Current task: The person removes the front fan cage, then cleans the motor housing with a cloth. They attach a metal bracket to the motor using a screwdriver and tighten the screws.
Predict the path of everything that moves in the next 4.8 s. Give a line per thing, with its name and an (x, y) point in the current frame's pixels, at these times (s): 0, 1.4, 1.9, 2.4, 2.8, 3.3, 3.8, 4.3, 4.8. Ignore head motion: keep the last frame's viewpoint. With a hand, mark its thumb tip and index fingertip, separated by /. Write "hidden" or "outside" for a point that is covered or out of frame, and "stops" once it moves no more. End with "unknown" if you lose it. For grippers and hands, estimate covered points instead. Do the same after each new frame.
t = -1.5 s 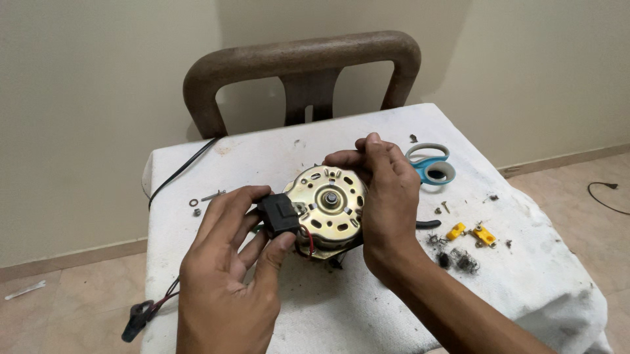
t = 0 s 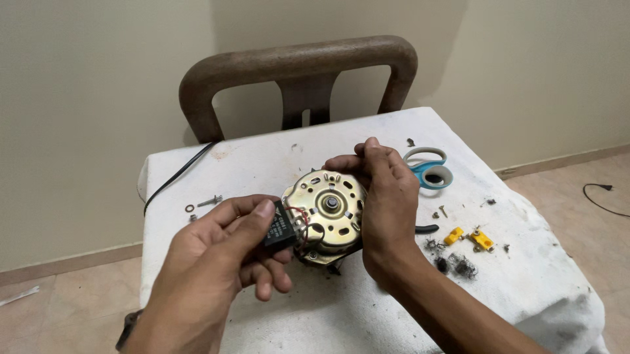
brass-colored fan motor: (327, 213) (326, 213) (328, 213) (329, 213) (329, 214) (329, 216) (324, 215) (317, 202) (313, 202)
black box capacitor: (279, 227) (244, 218) (253, 215) (280, 219) (272, 212) (286, 218) (280, 213) (250, 184) (218, 227)
left hand: (265, 209)/(277, 217) (242, 208)/(232, 235) (246, 239)/(241, 209) (288, 241)/(282, 202) (283, 240)/(274, 194) (306, 242)/(293, 202) (297, 236)/(285, 204) (263, 188)/(266, 194) (210, 191)/(212, 260)
right hand: (373, 141)/(352, 152) (374, 141)/(354, 152) (374, 140)/(355, 152) (374, 139)/(355, 152) (373, 140)/(355, 152) (371, 140)/(353, 153) (321, 163)/(312, 155) (307, 159)/(306, 159) (305, 160)/(304, 162)

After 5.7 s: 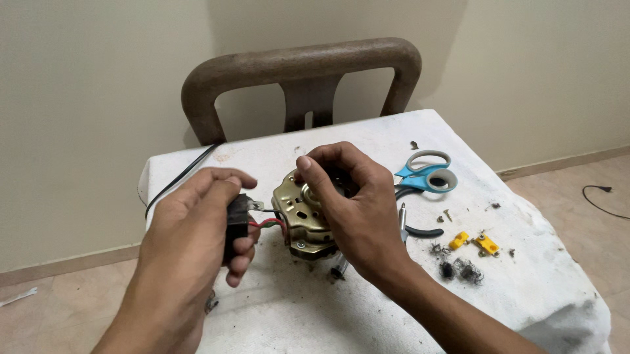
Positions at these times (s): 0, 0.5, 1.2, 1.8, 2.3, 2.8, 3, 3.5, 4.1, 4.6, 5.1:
brass-colored fan motor: (311, 210) (309, 210) (309, 210) (284, 220) (303, 209) (309, 205) (315, 210) (315, 208) (318, 203) stops
black box capacitor: (237, 222) (246, 179) (246, 213) (246, 213) hidden hidden hidden hidden hidden hidden hidden
bent gray metal bracket: hidden hidden hidden (333, 189) (348, 191) (332, 164) (323, 181) (325, 179) (326, 177) (326, 179) (344, 155)
left hand: (233, 184)/(252, 207) (259, 177)/(257, 211) (312, 211)/(266, 156) (307, 262)/(264, 186) (328, 256)/(287, 176) (339, 251)/(292, 167) (340, 251)/(292, 158) (345, 252)/(300, 164) (366, 231)/(315, 177) (365, 236)/(313, 175) (365, 233)/(301, 156)
right hand: (303, 165)/(302, 168) (307, 164)/(302, 170) (312, 168)/(308, 166) (364, 171)/(363, 164) (334, 207)/(330, 185) (354, 177)/(339, 171) (341, 188)/(325, 185) (338, 191)/(326, 190) (341, 191)/(331, 191) (344, 194)/(332, 190) (368, 167)/(352, 164)

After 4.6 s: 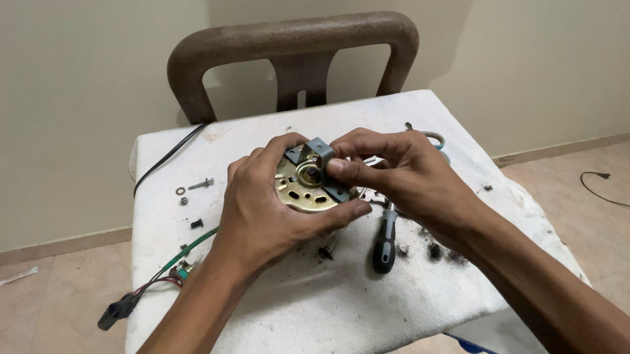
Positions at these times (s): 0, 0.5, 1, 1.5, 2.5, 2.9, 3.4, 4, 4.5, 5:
brass-colored fan motor: (311, 182) (310, 180) (311, 179) (314, 181) (327, 182) (324, 182) (321, 184) (312, 185) (308, 178) (308, 178)
bent gray metal bracket: (319, 158) (338, 134) (332, 152) (313, 152) (356, 124) (372, 123) (335, 165) (322, 164) (312, 157) (310, 155)
left hand: (358, 216)/(307, 155) (357, 213)/(294, 136) (362, 220)/(288, 135) (362, 218)/(284, 130) (375, 218)/(299, 147) (371, 220)/(301, 143) (372, 225)/(309, 138) (357, 208)/(313, 148) (351, 201)/(304, 143) (351, 197)/(306, 148)
right hand: (337, 173)/(325, 169) (362, 146)/(346, 144) (349, 166)/(344, 153) (318, 168)/(319, 156) (365, 137)/(362, 132) (393, 138)/(380, 135) (355, 173)/(342, 166) (356, 164)/(343, 153) (504, 195)/(493, 194) (482, 236)/(487, 231)

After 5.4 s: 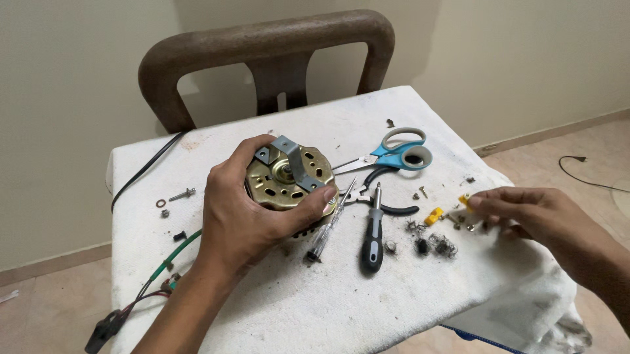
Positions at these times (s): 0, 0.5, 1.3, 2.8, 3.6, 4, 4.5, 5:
bent gray metal bracket: (289, 157) (295, 156) (299, 165) stops
black and gray screwdriver: (373, 236) (373, 236) (373, 236) (373, 236) (370, 236) (415, 73) (289, 65) (262, 70)
yellow plastic clamp piece: (466, 202) (448, 208) stops
small metal screw: (484, 225) (469, 224) (367, 151) hidden (268, 160) stops
left hand: (334, 200)/(286, 150) (335, 200)/(287, 149) (339, 208)/(295, 156) (333, 213)/(288, 162) (337, 214)/(289, 159) (340, 213)/(291, 158) (338, 215)/(297, 168) (337, 209)/(297, 172)
right hand: (481, 204)/(474, 210) (480, 226)/(482, 225) (384, 146)/(384, 161) (274, 145)/(298, 150) (360, 245)/(397, 253) (411, 102)/(417, 94) (301, 74)/(302, 26) (275, 83)/(272, 28)

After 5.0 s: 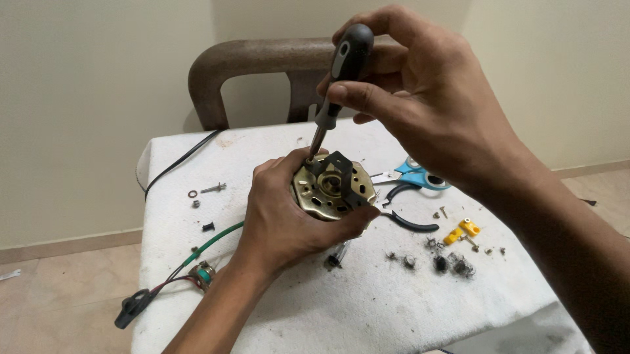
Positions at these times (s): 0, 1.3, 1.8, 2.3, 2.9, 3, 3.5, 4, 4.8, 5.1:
black and gray screwdriver: (341, 81) (314, 81) (319, 82) (313, 82) (325, 84) (337, 67) (562, 261) (531, 253) (447, 225) (451, 225)
small metal screw: (488, 250) (488, 250) (488, 250) (488, 250) (488, 250) (488, 250) (488, 250) (487, 250) (387, 191) (384, 193)
left hand: (375, 215)/(336, 176) (377, 216)/(334, 168) (378, 216)/(335, 169) (378, 221)/(332, 168) (375, 217)/(332, 168) (377, 220)/(333, 167) (376, 215)/(334, 165) (377, 215)/(336, 167) (378, 217)/(327, 165) (386, 231)/(328, 164)
right hand: (340, 92)/(343, 44) (290, 82)/(287, 43) (280, 76)/(277, 35) (289, 79)/(278, 35) (301, 75)/(297, 30) (321, 46)/(316, 9) (488, 212)/(490, 210) (494, 258)/(501, 257) (391, 190)/(387, 192) (392, 196)/(389, 197)

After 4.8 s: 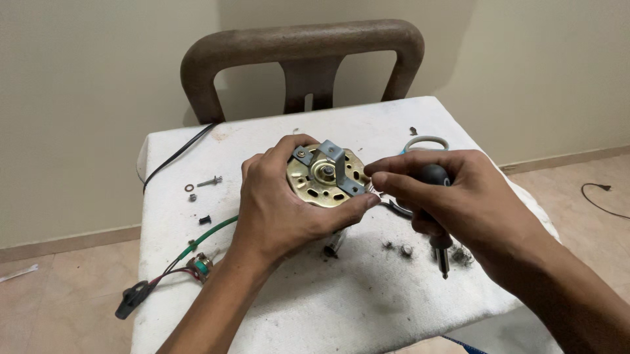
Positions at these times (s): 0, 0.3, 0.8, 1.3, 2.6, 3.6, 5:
bent gray metal bracket: (333, 161) (338, 162) (346, 167) (346, 167) (340, 165) stops
black and gray screwdriver: (436, 211) (440, 212) (432, 200) (445, 207) (449, 233) (434, 192) (422, 121)
small metal screw: (369, 178) (368, 180) (366, 193) (375, 187) (395, 191) (359, 193) (352, 192)
left hand: (368, 206)/(318, 156) (376, 220)/(319, 154) (373, 225)/(328, 155) (372, 226)/(330, 157) (369, 218)/(329, 156) (363, 216)/(328, 156) (371, 218)/(331, 160)
right hand: (382, 179)/(379, 180) (383, 185)/(382, 186) (366, 200)/(378, 190) (383, 192)/(384, 183) (402, 187)/(385, 187) (368, 199)/(373, 182) (471, 42)/(410, 53)

